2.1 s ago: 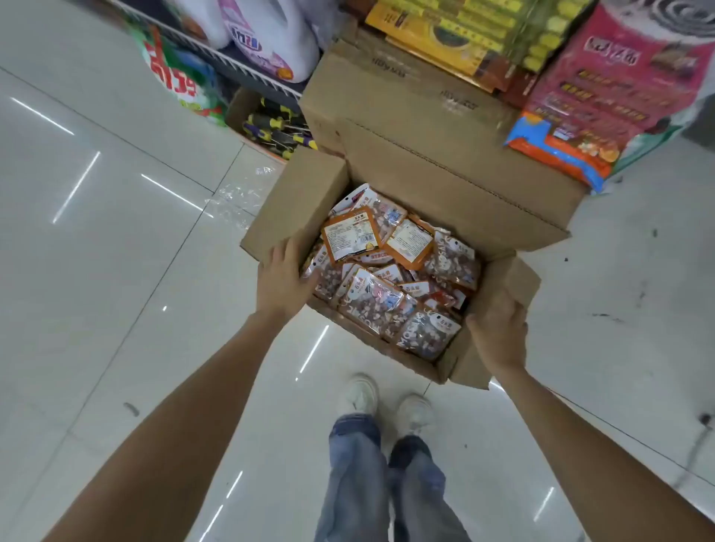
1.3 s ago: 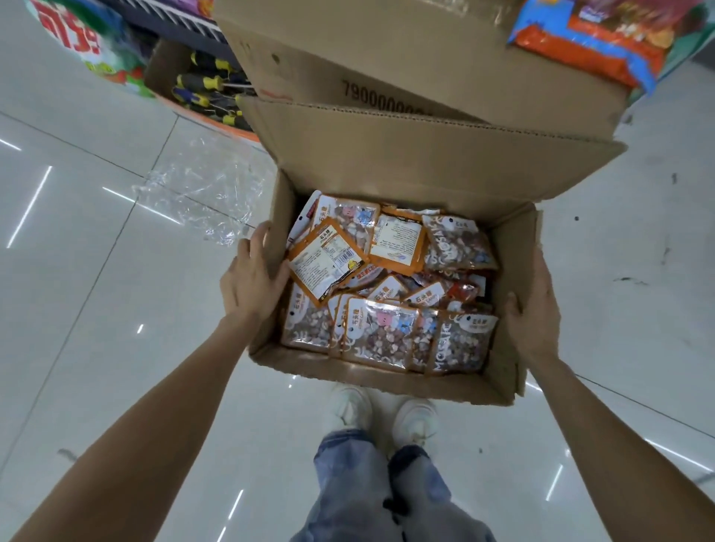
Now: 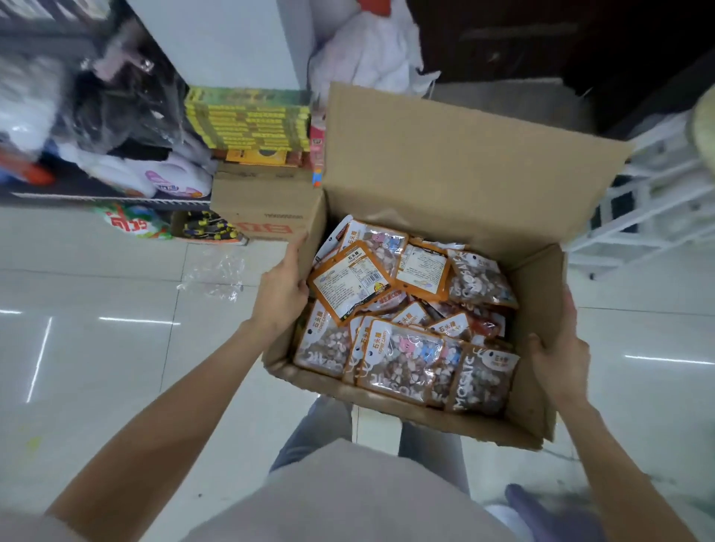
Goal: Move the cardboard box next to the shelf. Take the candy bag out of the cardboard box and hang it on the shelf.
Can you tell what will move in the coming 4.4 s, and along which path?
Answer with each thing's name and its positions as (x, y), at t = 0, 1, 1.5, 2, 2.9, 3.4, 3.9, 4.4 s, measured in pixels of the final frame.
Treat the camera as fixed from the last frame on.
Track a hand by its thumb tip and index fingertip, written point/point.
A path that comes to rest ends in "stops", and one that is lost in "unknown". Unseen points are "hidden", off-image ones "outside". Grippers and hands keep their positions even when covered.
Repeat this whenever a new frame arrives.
open cardboard box: (416, 307) outside outside outside outside outside stops
orange-edged stone candy bag: (483, 380) outside outside outside outside outside outside outside
orange-edged stone candy bag: (399, 362) outside outside outside outside outside outside outside
orange-edged stone candy bag: (483, 279) outside outside outside stops
orange-edged stone candy bag: (422, 269) outside outside outside outside outside stops
left hand: (300, 285)/(302, 235) outside outside outside outside outside outside outside
right hand: (538, 336)/(570, 286) outside outside outside outside outside outside outside

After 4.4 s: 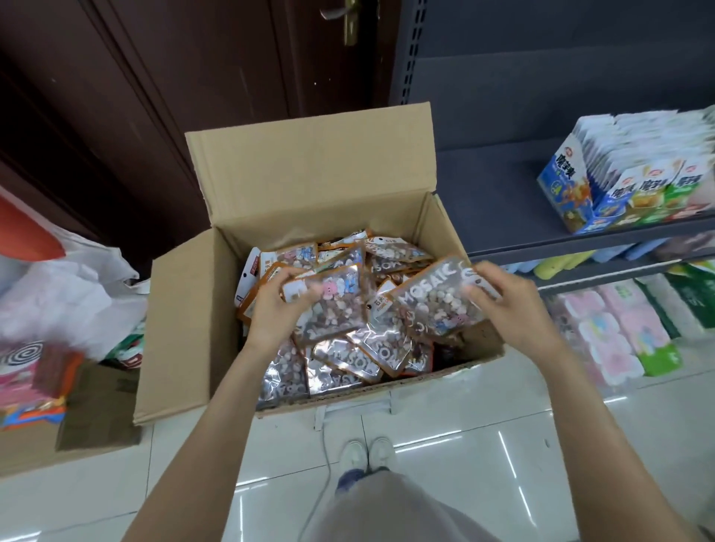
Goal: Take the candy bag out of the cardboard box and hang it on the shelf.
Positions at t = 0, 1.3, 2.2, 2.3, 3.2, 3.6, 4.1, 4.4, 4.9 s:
orange-edged stone candy bag: (442, 298) outside outside outside outside outside stops
orange-edged stone candy bag: (326, 302) outside outside outside outside outside outside outside outside
left hand: (325, 285)/(312, 276) outside outside outside outside outside outside outside outside
right hand: (463, 283)/(460, 282) outside outside outside outside outside outside outside outside

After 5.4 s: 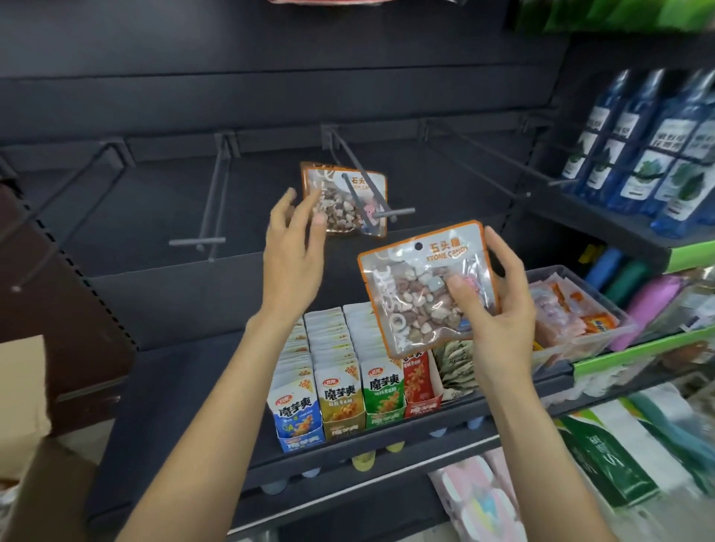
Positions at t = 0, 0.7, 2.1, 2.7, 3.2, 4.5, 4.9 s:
orange-edged stone candy bag: (429, 289) (379, 261) (344, 186) stops
left hand: (319, 215)/(320, 187) (362, 281)/(335, 220) outside/(40, 509) outside outside outside outside
right hand: (455, 275)/(488, 231) (399, 246)/(405, 214) (228, 445)/(214, 445) outside outside outside outside

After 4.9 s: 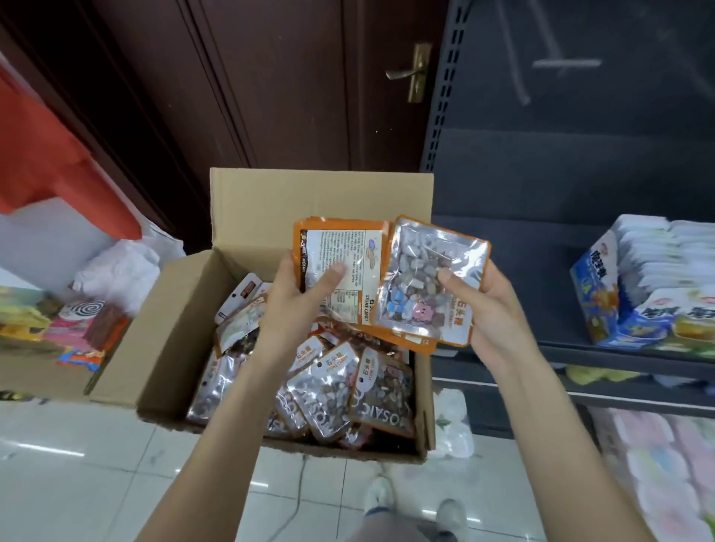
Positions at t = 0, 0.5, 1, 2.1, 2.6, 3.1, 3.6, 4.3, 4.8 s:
orange-edged stone candy bag: (432, 280) (689, 348) outside outside outside outside outside stops
orange-edged stone candy bag: (341, 272) (550, 342) outside outside outside outside outside outside outside
orange-edged stone candy bag: (391, 330) (569, 287) outside hidden hidden outside outside outside hidden
left hand: (344, 263)/(330, 248) (584, 363)/(553, 312) outside outside outside outside outside outside outside
right hand: (438, 270)/(438, 253) (646, 316)/(654, 301) outside outside outside outside outside outside outside

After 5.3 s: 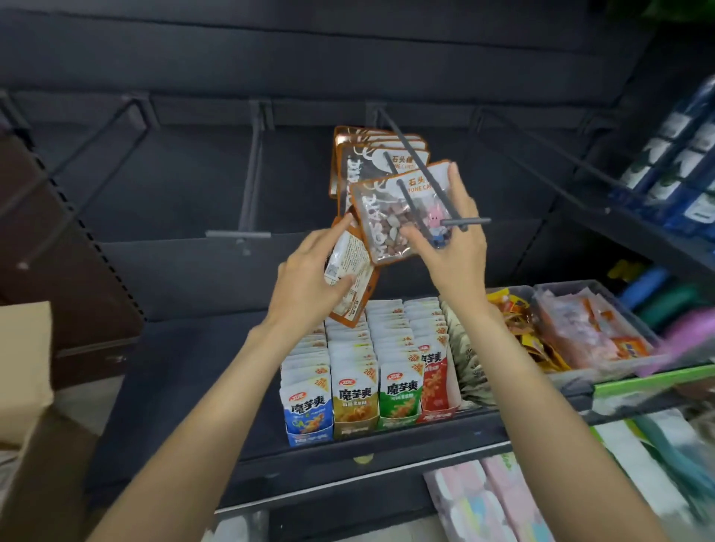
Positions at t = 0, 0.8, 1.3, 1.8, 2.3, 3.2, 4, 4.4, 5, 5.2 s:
orange-edged stone candy bag: (406, 212) (386, 193) (386, 193) (386, 193) (386, 193) hidden hidden hidden hidden hidden
orange-edged stone candy bag: (350, 268) (373, 354) (446, 368) (427, 295) (389, 230) (384, 200) stops
orange-edged stone candy bag: hidden (382, 284) (334, 309) (353, 342) (350, 285) (384, 320) (436, 274) (431, 264) (434, 258) (435, 266)
left hand: (354, 276)/(348, 209) (364, 337)/(345, 270) (319, 320)/(334, 283) (343, 321)/(373, 278) (353, 263)/(350, 215) (356, 306)/(361, 286) (420, 299)/(401, 233) (415, 289)/(400, 232) (412, 278)/(390, 227) (416, 286)/(393, 234)
right hand: (409, 226)/(452, 173) (407, 330)/(391, 312) (452, 295)/(462, 295) (447, 229)/(455, 232) (403, 220)/(414, 199) (398, 321)/(401, 304) (456, 246)/(490, 219) (456, 224)/(465, 208) (459, 219)/(458, 198) (462, 221)/(460, 204)

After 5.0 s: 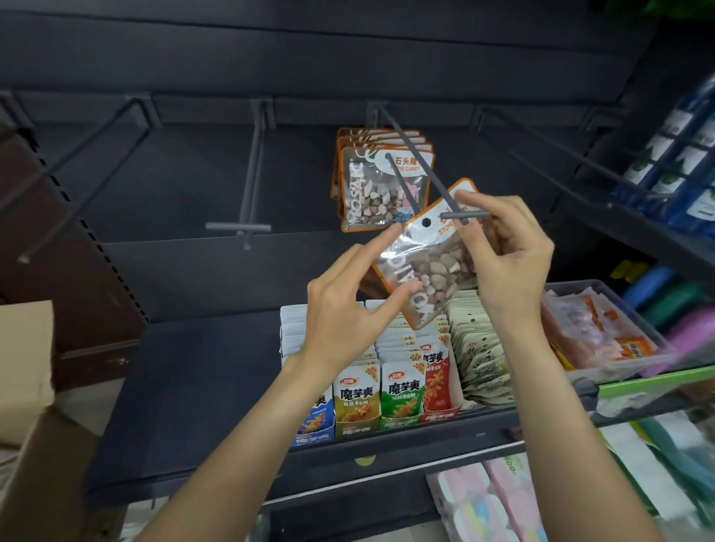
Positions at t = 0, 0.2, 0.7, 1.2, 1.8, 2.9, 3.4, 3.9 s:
orange-edged stone candy bag: (436, 255) (437, 262) (439, 265) (408, 214) (393, 183) hidden hidden hidden
left hand: (414, 275)/(392, 224) (418, 283)/(395, 231) (413, 284)/(394, 232) (386, 228)/(375, 183) (370, 205)/(356, 157) outside outside outside
right hand: (462, 215)/(461, 194) (464, 217)/(462, 200) (465, 222)/(468, 204) (403, 224)/(430, 151) (398, 206)/(417, 157) outside outside outside

